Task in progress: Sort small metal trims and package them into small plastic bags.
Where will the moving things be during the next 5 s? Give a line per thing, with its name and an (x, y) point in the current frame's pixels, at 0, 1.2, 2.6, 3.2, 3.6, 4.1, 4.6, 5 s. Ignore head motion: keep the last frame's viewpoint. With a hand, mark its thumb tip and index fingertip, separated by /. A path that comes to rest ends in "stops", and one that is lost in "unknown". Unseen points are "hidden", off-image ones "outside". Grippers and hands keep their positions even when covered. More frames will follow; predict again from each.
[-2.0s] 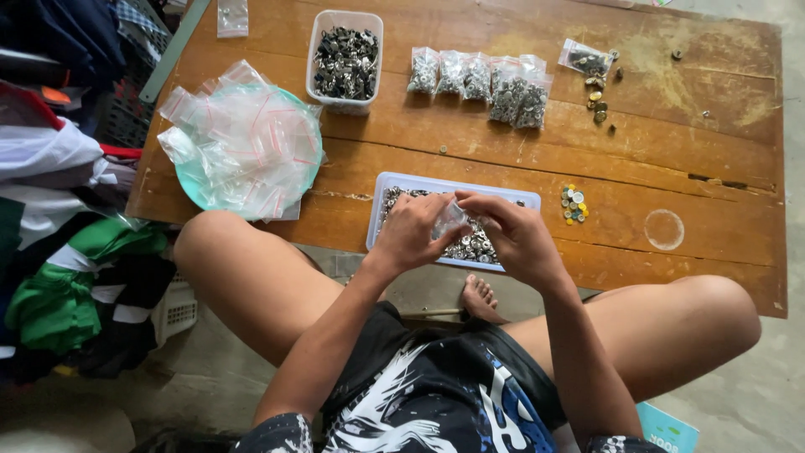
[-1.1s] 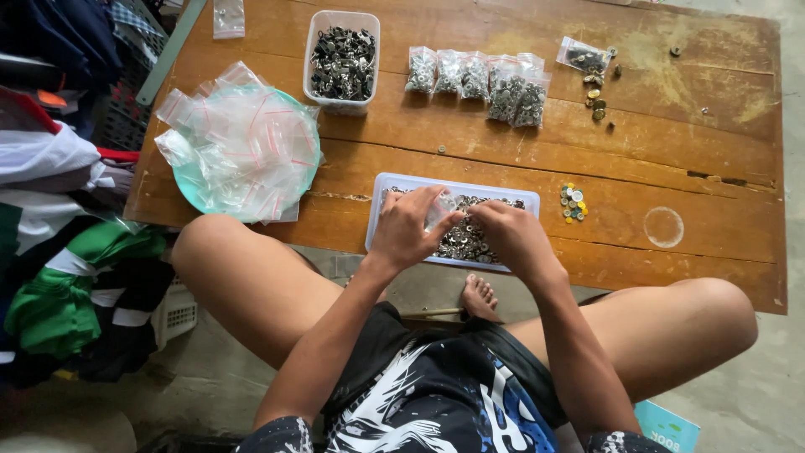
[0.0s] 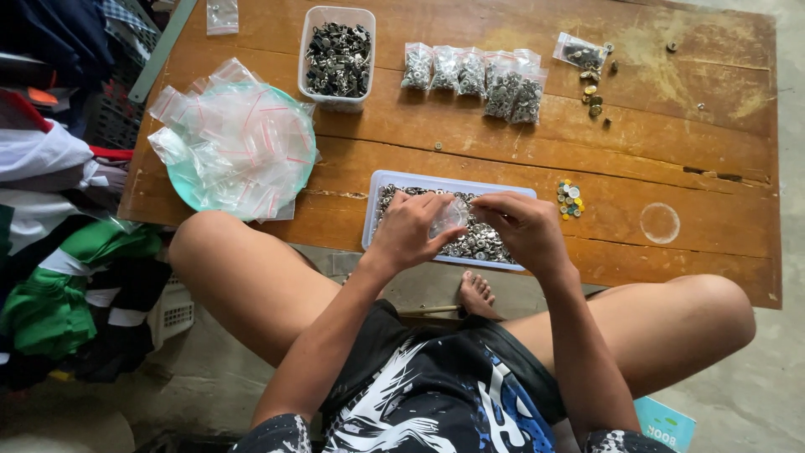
small clear zip bag: (449, 218) (422, 199) (432, 208) (446, 208) (453, 214) stops
left hand: (464, 231)/(456, 198) (450, 201)/(435, 187) (455, 213)/(439, 198) (463, 217)/(448, 192) (464, 227)/(459, 198) stops
right hand: (478, 209)/(475, 203) (448, 235)/(436, 208) (483, 215)/(473, 199) (476, 212)/(467, 205) (486, 213)/(473, 200) (479, 211)/(470, 199) (482, 200)/(476, 191) (463, 223)/(459, 219)

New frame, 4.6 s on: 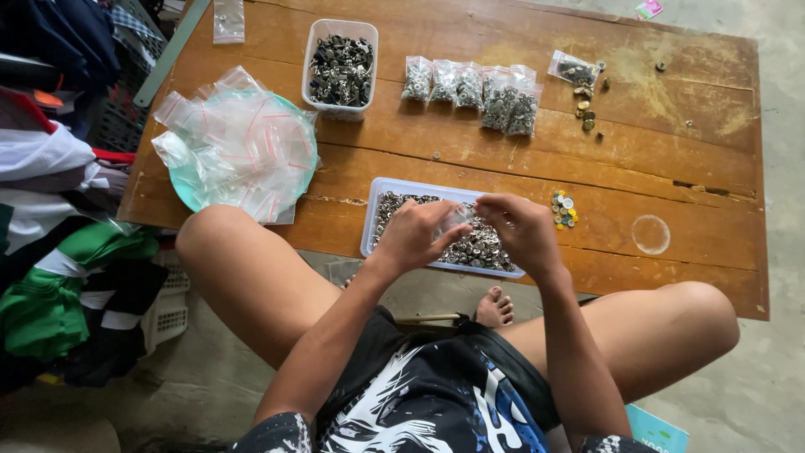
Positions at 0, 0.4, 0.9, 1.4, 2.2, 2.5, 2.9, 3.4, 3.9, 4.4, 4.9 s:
left hand: (470, 231)/(463, 211) (470, 232)/(461, 209) (471, 235)/(461, 210) (470, 237)/(465, 212) (464, 218)/(455, 195) (465, 220)/(456, 199) (468, 225)/(460, 202) (470, 241)/(469, 214) (469, 229)/(463, 212) stops
right hand: (484, 208)/(478, 199) (463, 231)/(460, 227) (483, 216)/(477, 209) (472, 220)/(474, 210) (456, 231)/(458, 225) (474, 226)/(468, 218) (483, 212)/(476, 206) (474, 225)/(468, 216) (487, 216)/(477, 206) (472, 228)/(471, 226) (478, 226)/(469, 218)

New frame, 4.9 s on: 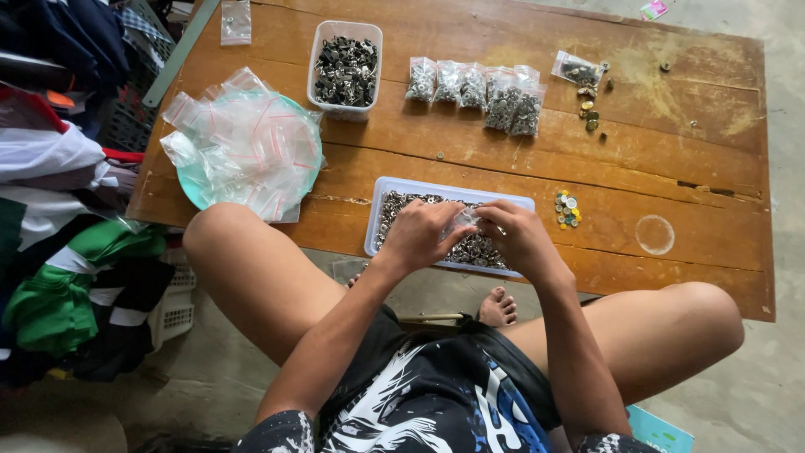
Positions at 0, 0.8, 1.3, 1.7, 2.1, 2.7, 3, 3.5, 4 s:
left hand: (472, 230)/(467, 210) (470, 236)/(468, 216) (466, 233)/(457, 228) (465, 222)/(455, 216) (470, 226)/(458, 220) (471, 229)/(458, 217) (469, 237)/(463, 220) (470, 238)/(467, 217) (469, 229)/(464, 213)
right hand: (480, 226)/(472, 218) (477, 223)/(471, 220) (475, 236)/(476, 216) (478, 232)/(476, 227) (480, 227)/(477, 222) (492, 223)/(487, 216) (488, 227)/(486, 215) (477, 225)/(465, 207) (496, 238)/(489, 216)

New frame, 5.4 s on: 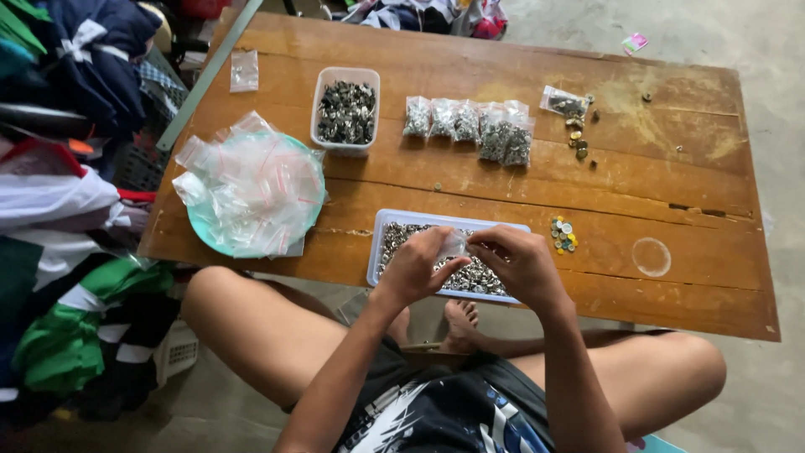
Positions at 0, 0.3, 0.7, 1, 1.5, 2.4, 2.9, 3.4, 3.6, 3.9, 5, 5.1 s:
small clear zip bag: (453, 247) (451, 252) (455, 251) (453, 247) (452, 246) (438, 238) (440, 240) stops
left hand: (466, 261)/(458, 232) (467, 261)/(461, 240) (468, 264)/(463, 243) (466, 258)/(461, 239) (464, 255)/(460, 243) (461, 241)/(445, 239) (460, 243)/(449, 238) (462, 248)/(449, 240) (461, 248)/(448, 240) (461, 249)/(447, 241) (459, 252)/(443, 248) (459, 251)/(447, 248)
right hand: (472, 250)/(466, 239) (469, 251)/(461, 236) (474, 244)/(467, 235) (471, 242)/(462, 231) (478, 233)/(467, 227) (464, 250)/(458, 240) (464, 242)/(461, 233) (477, 238)/(466, 227) (478, 232)/(472, 233) (477, 233)/(473, 234) (467, 245)/(464, 240) (469, 245)/(461, 238)

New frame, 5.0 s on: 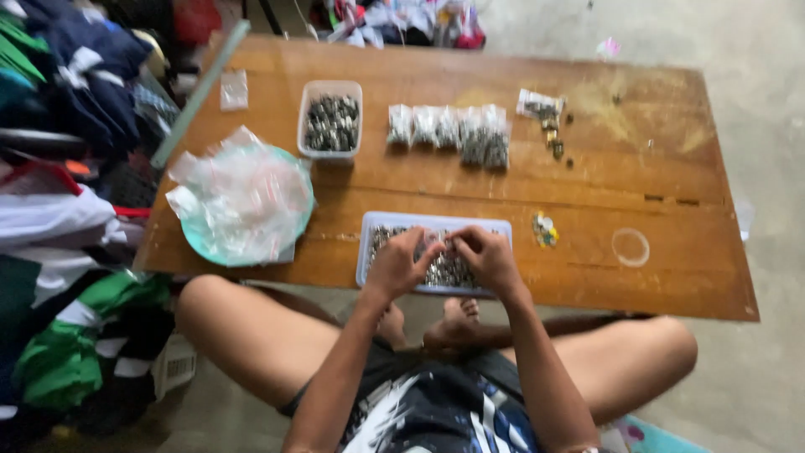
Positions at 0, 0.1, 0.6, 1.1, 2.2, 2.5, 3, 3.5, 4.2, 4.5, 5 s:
right hand: (451, 242)/(448, 237) (453, 241)/(445, 235) (444, 250)/(440, 239) (449, 240)/(444, 230) (449, 238)/(435, 233) (453, 239)/(432, 235) (438, 255)/(441, 242) (449, 242)/(443, 235) (456, 233)/(452, 231) (455, 232)/(453, 233) (449, 240)/(448, 229)

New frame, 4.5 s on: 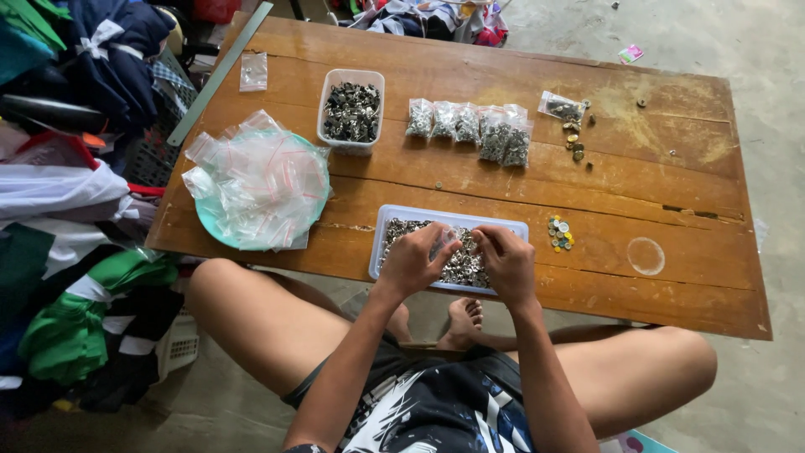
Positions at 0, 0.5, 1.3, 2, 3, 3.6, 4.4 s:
right hand: (473, 232)/(471, 234) (466, 240)/(465, 229) (473, 232)/(473, 226) (451, 234)/(458, 225) (456, 259)/(458, 250) (464, 250)/(463, 244) (468, 250)/(464, 245)

